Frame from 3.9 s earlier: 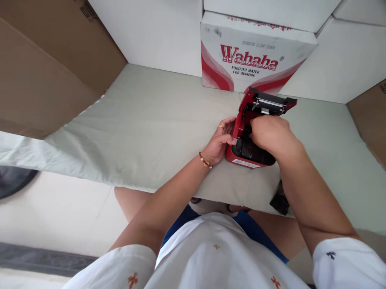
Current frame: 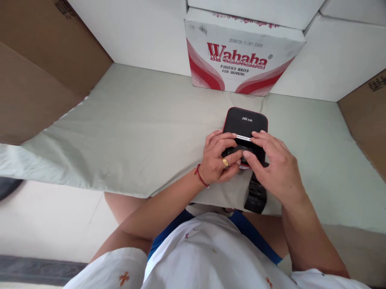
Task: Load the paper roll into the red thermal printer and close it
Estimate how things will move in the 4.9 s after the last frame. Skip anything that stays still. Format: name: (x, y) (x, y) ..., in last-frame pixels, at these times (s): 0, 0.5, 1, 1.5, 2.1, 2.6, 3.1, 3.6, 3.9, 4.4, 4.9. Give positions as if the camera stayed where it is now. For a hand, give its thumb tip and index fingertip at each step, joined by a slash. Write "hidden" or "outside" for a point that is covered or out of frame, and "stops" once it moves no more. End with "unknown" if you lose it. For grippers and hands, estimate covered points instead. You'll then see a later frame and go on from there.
black paper roll with white core: (258, 188) (258, 188) (258, 188) (258, 188) (258, 188) (258, 188) (258, 188) (258, 188) (258, 188) (259, 181) (249, 141)
black paper roll with white core: (240, 136) (240, 136) (240, 136) (240, 136) (240, 136) (240, 136) (242, 130) (273, 160) (293, 179) stops
left hand: (237, 161)/(245, 157) (225, 139)/(225, 117) (221, 135)/(226, 137) (222, 137)/(227, 139) (223, 139)/(217, 112) (223, 139)/(224, 122) stops
right hand: (247, 151)/(246, 141) (246, 155)/(246, 139) (246, 156)/(244, 138) (246, 156)/(244, 140) (248, 155)/(240, 155) (249, 134)/(244, 130) (246, 133)/(245, 122) unknown

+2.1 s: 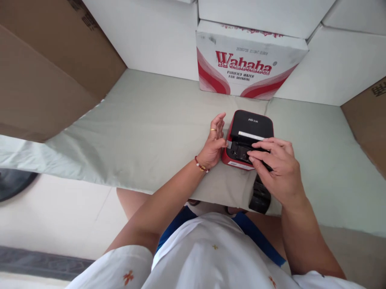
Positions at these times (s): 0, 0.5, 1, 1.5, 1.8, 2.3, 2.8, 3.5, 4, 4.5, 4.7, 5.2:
black paper roll with white core: (261, 191) (261, 191) (261, 191) (261, 191) (261, 191) (264, 179) (255, 141) (245, 137) stops
black paper roll with white core: (245, 137) (245, 137) (248, 132) (277, 160) (297, 180) stops
left hand: (229, 141)/(223, 115) (229, 140)/(230, 124) (228, 141)/(230, 124) (228, 142)/(229, 124) (227, 142)/(229, 124) (227, 141)/(229, 124) (228, 141)/(229, 125) (228, 142)/(229, 125) (235, 142)/(230, 124) (242, 153)/(236, 122) (242, 154)/(232, 119) (241, 159)/(242, 131)
right hand: (253, 155)/(245, 155) (254, 136)/(249, 132) (251, 135)/(250, 125) unknown

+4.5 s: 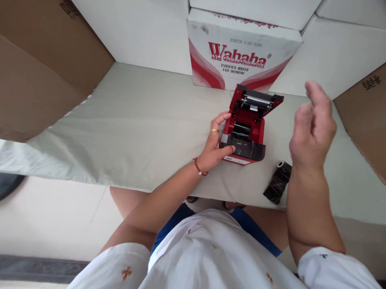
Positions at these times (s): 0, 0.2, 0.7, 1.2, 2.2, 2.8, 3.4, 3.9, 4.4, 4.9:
black paper roll with white core: (242, 131) (242, 131) (242, 131) (242, 131) (242, 131) (242, 131) (240, 129) (243, 124) (297, 153) (263, 172)
left hand: (238, 148)/(231, 116) (238, 149)/(227, 113) (236, 153)/(238, 126) (238, 151)/(235, 134) (226, 138)/(219, 108) (227, 139)/(225, 119) stops
right hand: (299, 108)/(302, 81) (280, 91)/(270, 84) (262, 145)/(251, 136) (261, 147)/(251, 138) (257, 162)/(243, 156) (249, 134)/(248, 144) (246, 130)/(244, 124) (248, 126)/(246, 120) (295, 154)/(291, 146) (291, 168)/(289, 162)

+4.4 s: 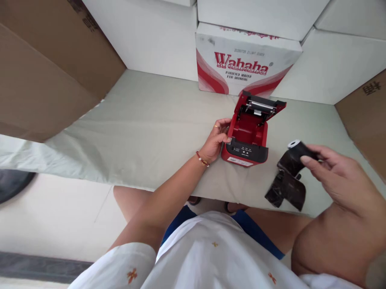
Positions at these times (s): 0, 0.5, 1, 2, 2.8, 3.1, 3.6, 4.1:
black paper roll with white core: (299, 155) (266, 173) stops
black paper roll with white core: (277, 191) (288, 177) (273, 163) (240, 134) (245, 133) (245, 133) hidden hidden
left hand: (230, 139)/(230, 122) (230, 139)/(229, 122) (230, 139)/(229, 123) (232, 139)/(230, 123) (251, 167)/(259, 160) (252, 165)/(260, 159) (251, 167)/(257, 164) (229, 142)/(231, 128)
right hand: (297, 156)/(293, 149) (294, 170)/(292, 165) unknown

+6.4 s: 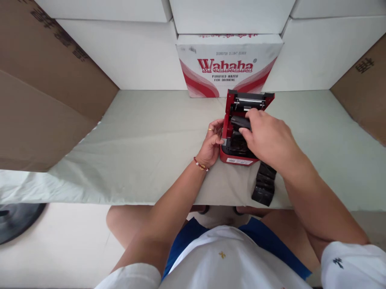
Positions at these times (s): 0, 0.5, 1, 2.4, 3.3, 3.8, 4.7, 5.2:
black paper roll with white core: (266, 178) (266, 178) (275, 165) (241, 132) stops
black paper roll with white core: (241, 124) (300, 165) (305, 165) stops
left hand: (224, 139)/(222, 122) (223, 141)/(223, 122) (223, 141)/(223, 122) (224, 136)/(220, 124) (237, 148)/(226, 123) (234, 147)/(243, 146) (232, 150)/(239, 150) (234, 149)/(232, 128)
right hand: (243, 129)/(246, 120) (297, 159)/(298, 157) (272, 165)/(268, 160) (245, 159)/(235, 154) (282, 88)/(278, 77) (264, 108)/(254, 106) (262, 138)/(247, 138) (246, 145)/(246, 141)

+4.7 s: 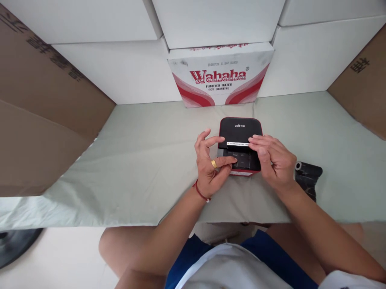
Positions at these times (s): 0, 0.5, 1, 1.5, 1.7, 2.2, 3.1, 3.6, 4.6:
black paper roll with white core: (238, 142) (238, 142) (238, 142) (238, 142) (238, 142) (238, 142) (237, 137) (239, 135) (280, 175)
left hand: (230, 162)/(237, 162) (232, 162)/(228, 140) (223, 150)/(213, 127) (220, 153)/(204, 123) (220, 154)/(204, 122) (221, 154)/(212, 127) (216, 150)/(214, 128) (214, 137)/(205, 138) (210, 140)/(200, 135)
right hand: (260, 149)/(244, 148) (244, 157)/(244, 152) (246, 159)/(245, 150) (246, 160)/(244, 150) (248, 162)/(242, 155) (245, 168)/(242, 171) (243, 139)/(239, 132) (242, 138)/(241, 131) (280, 173)/(277, 165)

